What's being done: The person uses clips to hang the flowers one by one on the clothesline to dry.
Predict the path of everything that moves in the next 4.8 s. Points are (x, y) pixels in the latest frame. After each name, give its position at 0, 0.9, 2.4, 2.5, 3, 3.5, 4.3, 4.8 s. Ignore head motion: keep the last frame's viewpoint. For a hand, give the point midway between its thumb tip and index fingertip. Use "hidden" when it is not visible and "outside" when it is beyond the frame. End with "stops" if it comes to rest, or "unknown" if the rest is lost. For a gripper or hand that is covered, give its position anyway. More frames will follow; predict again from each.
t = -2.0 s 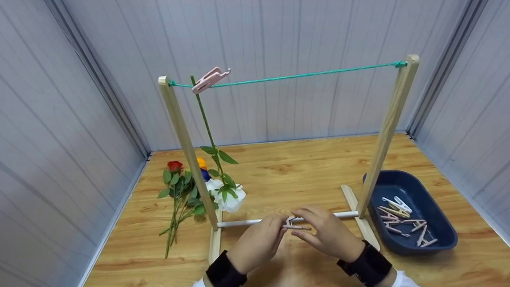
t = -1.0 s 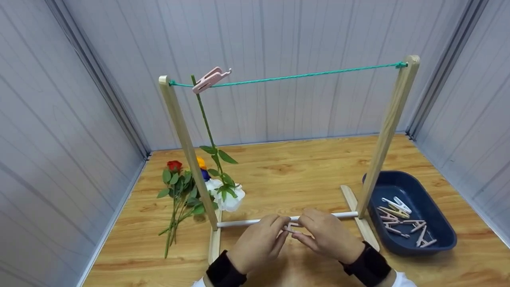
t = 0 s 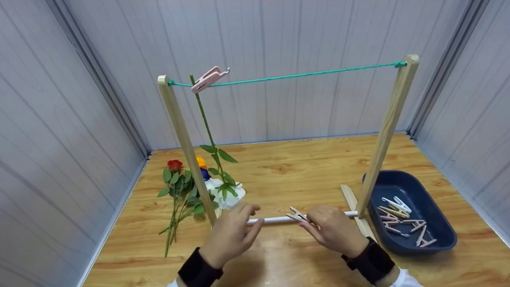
orange rose: (186, 192) (186, 192) (186, 192) (187, 192) (185, 190) (182, 189) (163, 172) (179, 173)
left hand: (260, 214) (184, 203) (173, 217) (172, 220) (168, 220) (163, 204) (156, 190) (174, 192)

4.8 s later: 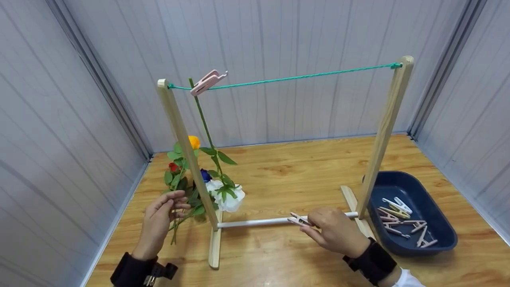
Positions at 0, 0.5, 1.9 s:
orange rose: (179, 175) (179, 185) (191, 201)
pale beige clothes clip: (300, 220) (300, 221) (303, 208)
left hand: (176, 194) (177, 188) (182, 163)
right hand: (304, 227) (304, 227) (307, 217)

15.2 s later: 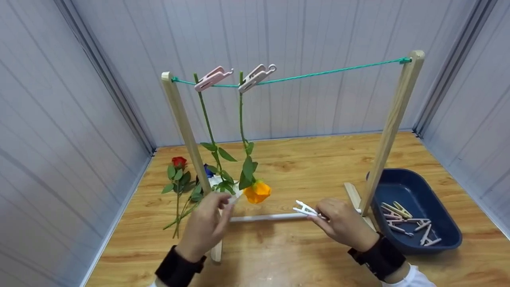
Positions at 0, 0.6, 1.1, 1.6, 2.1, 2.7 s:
left hand: (229, 200) (180, 188) (174, 202) (174, 206) (172, 198) unknown

